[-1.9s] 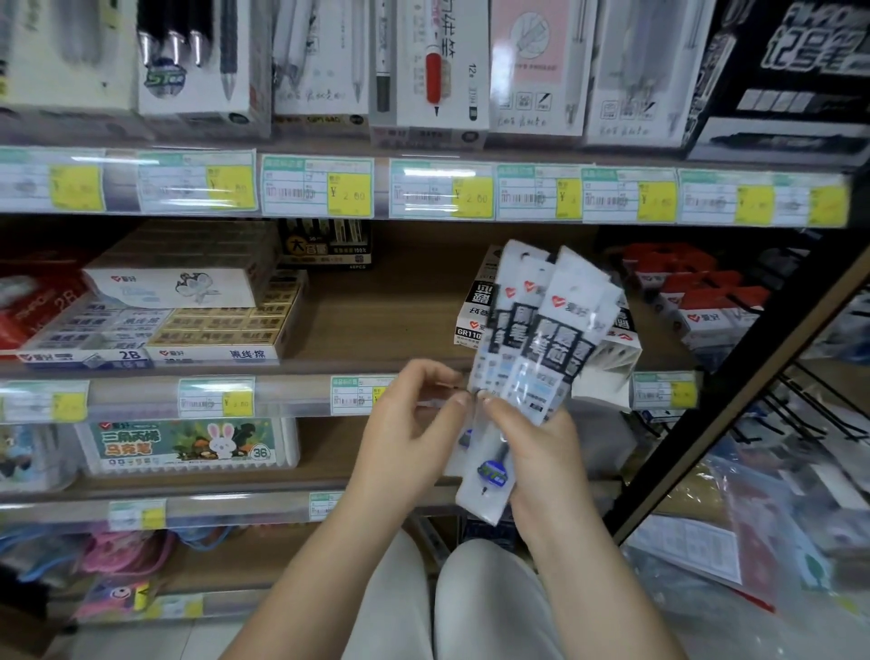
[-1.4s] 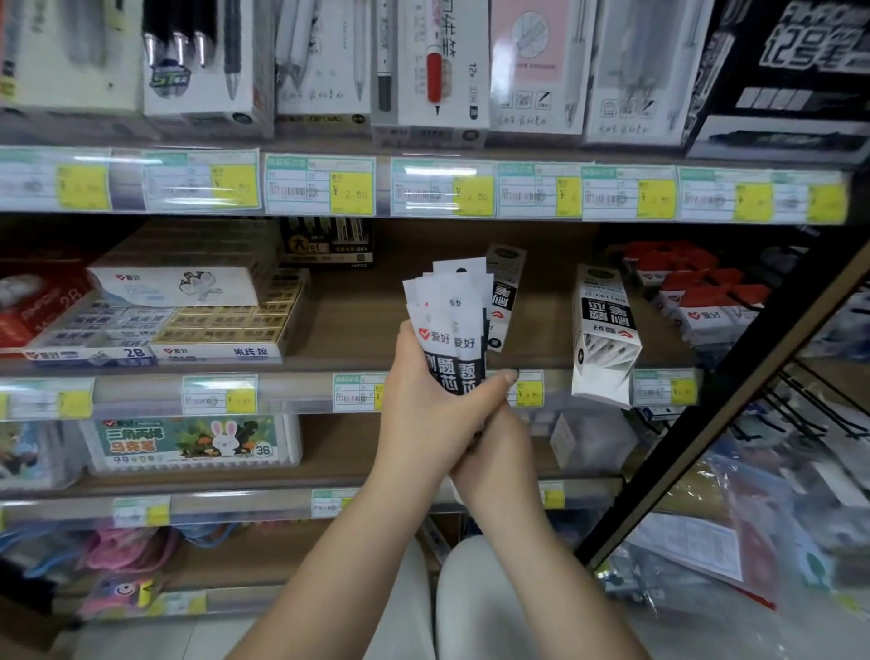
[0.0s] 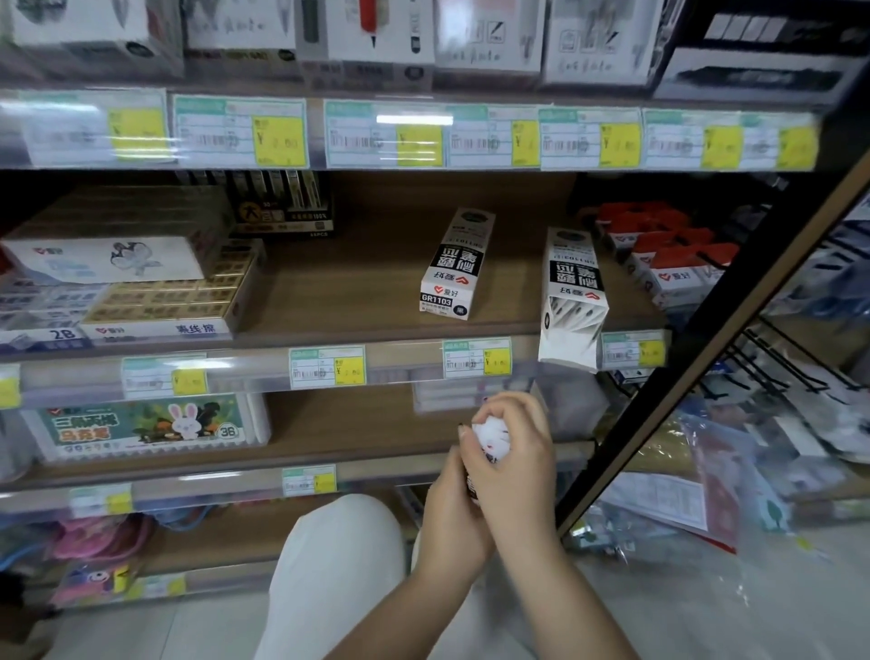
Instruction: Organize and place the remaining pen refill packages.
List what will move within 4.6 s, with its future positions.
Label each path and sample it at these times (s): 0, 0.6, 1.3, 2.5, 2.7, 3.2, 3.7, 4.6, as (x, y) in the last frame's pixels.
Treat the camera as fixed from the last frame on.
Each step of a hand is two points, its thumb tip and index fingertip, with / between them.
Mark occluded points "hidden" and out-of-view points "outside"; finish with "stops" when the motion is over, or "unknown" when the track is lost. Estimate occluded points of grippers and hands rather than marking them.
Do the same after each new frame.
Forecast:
bunch of pen refill packages: (489, 444) (489, 441) (506, 413) (532, 421) (531, 419) (530, 415) (529, 407) (538, 399)
left hand: (510, 468)/(500, 444) (503, 484)/(500, 461) (501, 475)/(495, 442) (513, 489)/(520, 440) (494, 487)/(517, 449) (521, 478)/(529, 439) (503, 459)/(515, 432) (485, 444)/(481, 453)
right hand: (466, 428)/(476, 423) (449, 430)/(481, 408) (475, 387)/(486, 377) (523, 340)/(526, 350) (518, 343)/(516, 341) (517, 342)/(518, 337) (531, 338)/(527, 329) (530, 334)/(529, 329)

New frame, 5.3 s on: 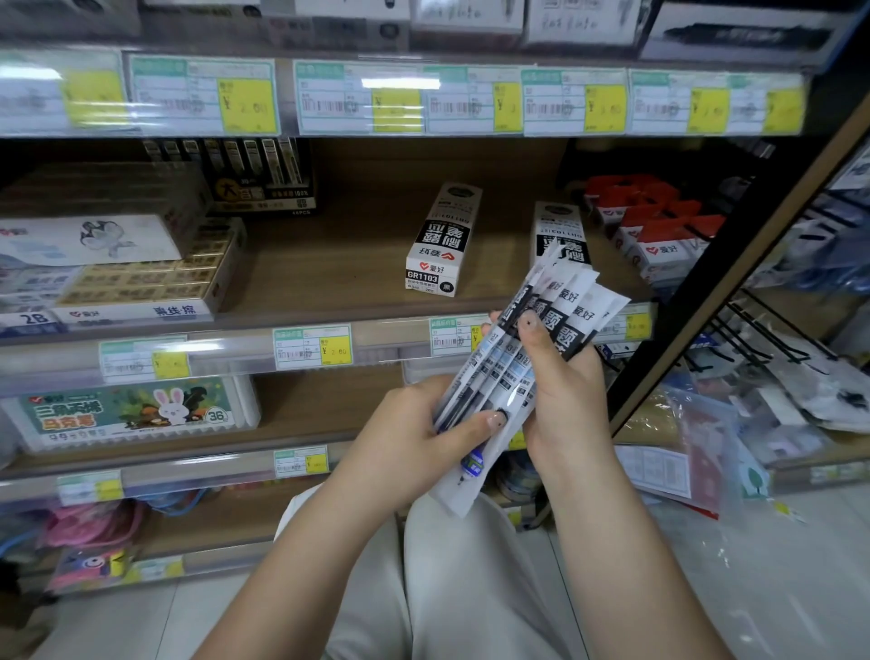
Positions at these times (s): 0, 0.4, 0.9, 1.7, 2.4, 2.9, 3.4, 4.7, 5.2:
bunch of pen refill packages: (514, 374) (513, 375) (515, 374) (515, 375) (535, 363) (539, 353) (557, 343) (789, 308) (761, 314)
open black-and-white refill box: (559, 241) (559, 241) (559, 241) (559, 241) (559, 241) (559, 241) (559, 241) (591, 255) (614, 248)
left hand: (499, 412)/(479, 414) (500, 419)/(488, 413) (486, 410)/(457, 432) (457, 389)/(436, 408) (486, 403)/(464, 403) (496, 436)/(489, 399) (526, 428)/(521, 375) (543, 294)/(520, 301) (518, 214)/(509, 256)
right hand: (515, 309)/(516, 297) (515, 308)/(521, 294) (526, 300)/(528, 288) (534, 307)/(529, 294) (539, 318)/(524, 303) (543, 310)/(526, 298) (570, 300)/(538, 291) (729, 287)/(780, 251) (707, 296)/(740, 268)

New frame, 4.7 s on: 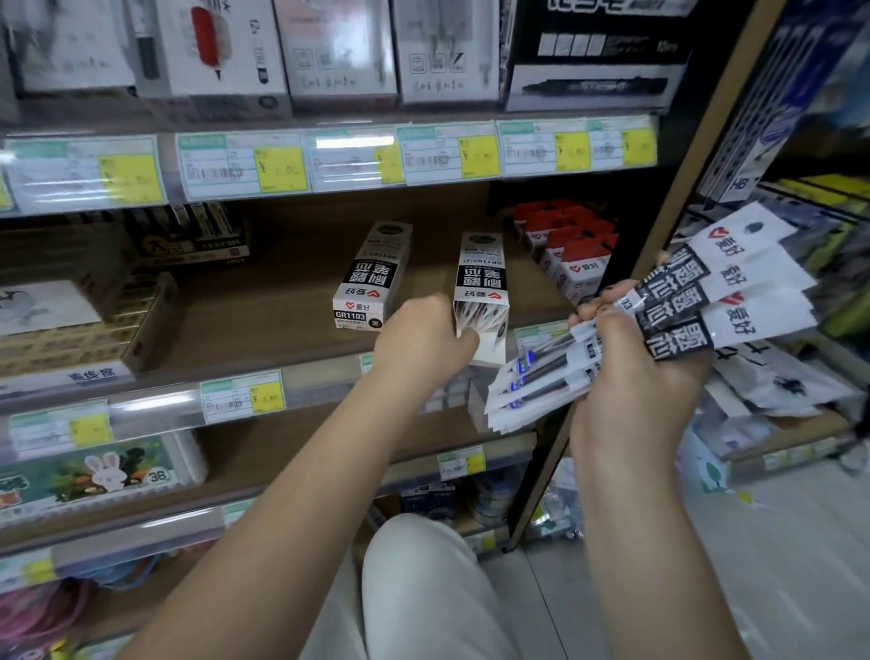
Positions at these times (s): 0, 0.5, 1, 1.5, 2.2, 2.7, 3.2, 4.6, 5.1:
bunch of pen refill packages: (646, 324) (632, 329) (596, 339) hidden hidden hidden hidden (503, 381) (503, 360)
open black-and-white refill box: (481, 288) (460, 292) (338, 421) hidden hidden hidden hidden (377, 529) (376, 525)
left hand: (465, 322)/(444, 331) (412, 256)/(402, 296) (321, 361)/(307, 395) unknown
right hand: (601, 308)/(626, 275) (587, 316)/(611, 290) (556, 328)/(584, 303) unknown

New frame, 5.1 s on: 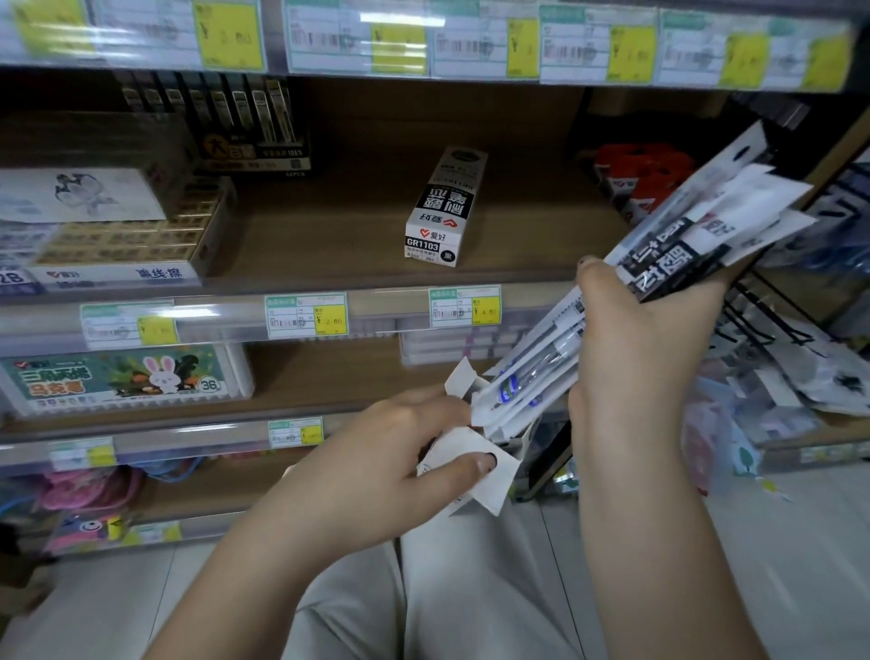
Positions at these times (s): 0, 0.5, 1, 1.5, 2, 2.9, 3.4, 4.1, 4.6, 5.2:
bunch of pen refill packages: (607, 308) (623, 278) (608, 275) (594, 267) (595, 262) (602, 263) (585, 266) (584, 289) (558, 267) (556, 268)
open black-and-white refill box: (478, 463) (467, 457) (468, 456) (467, 455) (477, 442) (469, 442) (470, 453) (457, 445) (466, 448) (468, 448)
left hand: (491, 454)/(469, 453) (481, 423)/(455, 447) (478, 408)/(450, 439) (478, 406)/(444, 440) (483, 411)/(470, 396) (495, 486)/(487, 388) (496, 458)/(482, 398) (483, 449)/(467, 390) (494, 455)/(479, 404) (499, 450)/(484, 397)

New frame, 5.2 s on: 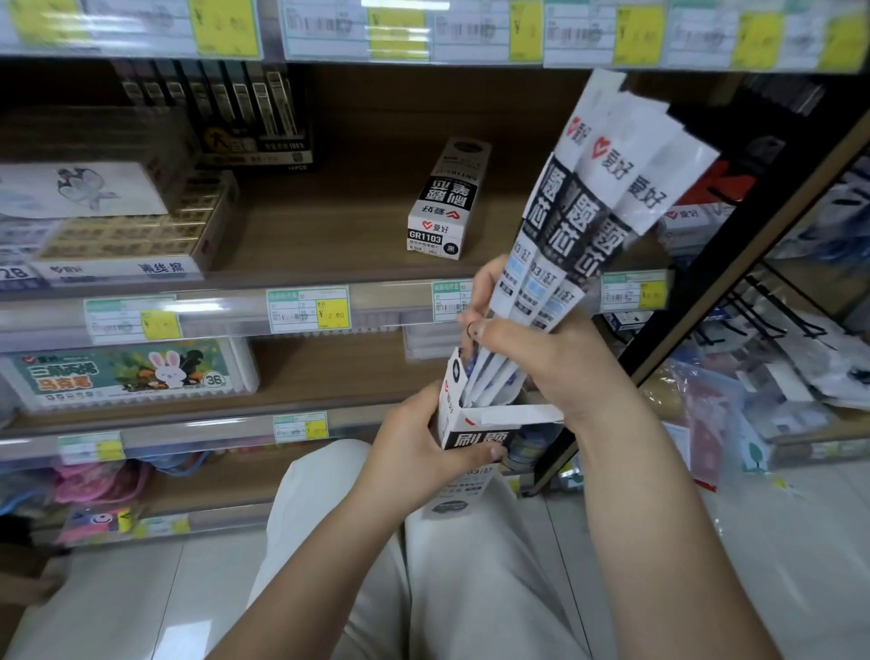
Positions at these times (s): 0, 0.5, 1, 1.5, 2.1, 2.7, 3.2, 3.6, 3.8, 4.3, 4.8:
bunch of pen refill packages: (560, 259) (504, 302) (500, 298) (492, 322) (497, 339) (497, 347) (496, 355) (496, 362) (515, 351) (426, 339) (434, 336)
open black-and-white refill box: (472, 442) (469, 452) (466, 432) (466, 428) (468, 426) (469, 433) (470, 433) (473, 426) (474, 403) (412, 388) (423, 384)
single pen refill package: (544, 218) (469, 282) (462, 275) (454, 267) (470, 281) (475, 294) (481, 298) (482, 287) (508, 274) (575, 209) (567, 215)
left hand: (503, 445)/(488, 391) (506, 450)/(479, 400) (495, 431)/(478, 382) (493, 429)/(476, 380) (500, 429)/(483, 381) (502, 433)/(486, 381) (505, 436)/(490, 383) (505, 432)/(481, 384) (502, 420)/(472, 376) (437, 399)/(414, 356) (448, 395)/(424, 352)
right hand: (467, 324)/(470, 305) (439, 393)/(426, 346) (452, 308)/(465, 267) (470, 289)/(468, 272) (465, 339)/(477, 311) (463, 353)/(474, 343) (476, 351)/(473, 340) (458, 347)/(453, 319) (475, 270)/(478, 259) (608, 199)/(602, 195) (557, 212)/(571, 220)

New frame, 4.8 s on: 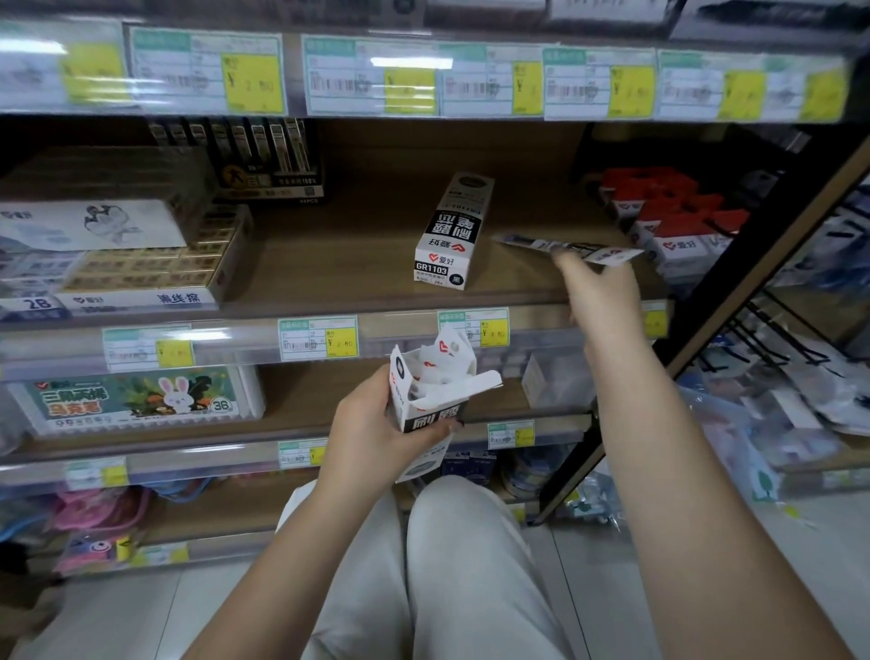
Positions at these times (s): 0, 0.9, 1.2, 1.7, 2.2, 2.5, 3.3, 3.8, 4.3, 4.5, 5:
bunch of pen refill packages: (440, 365) (502, 383) (498, 384) (500, 386) (496, 390) (495, 400) (486, 397) (492, 401) (479, 391) (482, 392) (480, 400)
open black-and-white refill box: (430, 412) (472, 424) (475, 429) (471, 441) (473, 449) (483, 453) (476, 448) (485, 449) (484, 436) (489, 438) (492, 444)
single pen refill package: (568, 249) (516, 270) stops
left hand: (454, 423)/(431, 381) (506, 438)/(478, 410) (510, 438)/(479, 411) (517, 460)/(495, 401) (518, 471)/(501, 420) (521, 472)/(504, 414) (517, 468)/(499, 417) (519, 471)/(503, 415) (526, 460)/(480, 409) (529, 461)/(486, 411) (536, 466)/(489, 410)
right hand: (558, 245)/(572, 252) (476, 351)/(484, 350) (484, 367)/(496, 374) (485, 368)/(488, 377) (487, 407)/(494, 401) (493, 399)/(496, 411) (487, 397)/(499, 410) (491, 409)/(506, 417) (497, 407)/(488, 414) (491, 416)/(495, 421) (487, 422)/(495, 426)

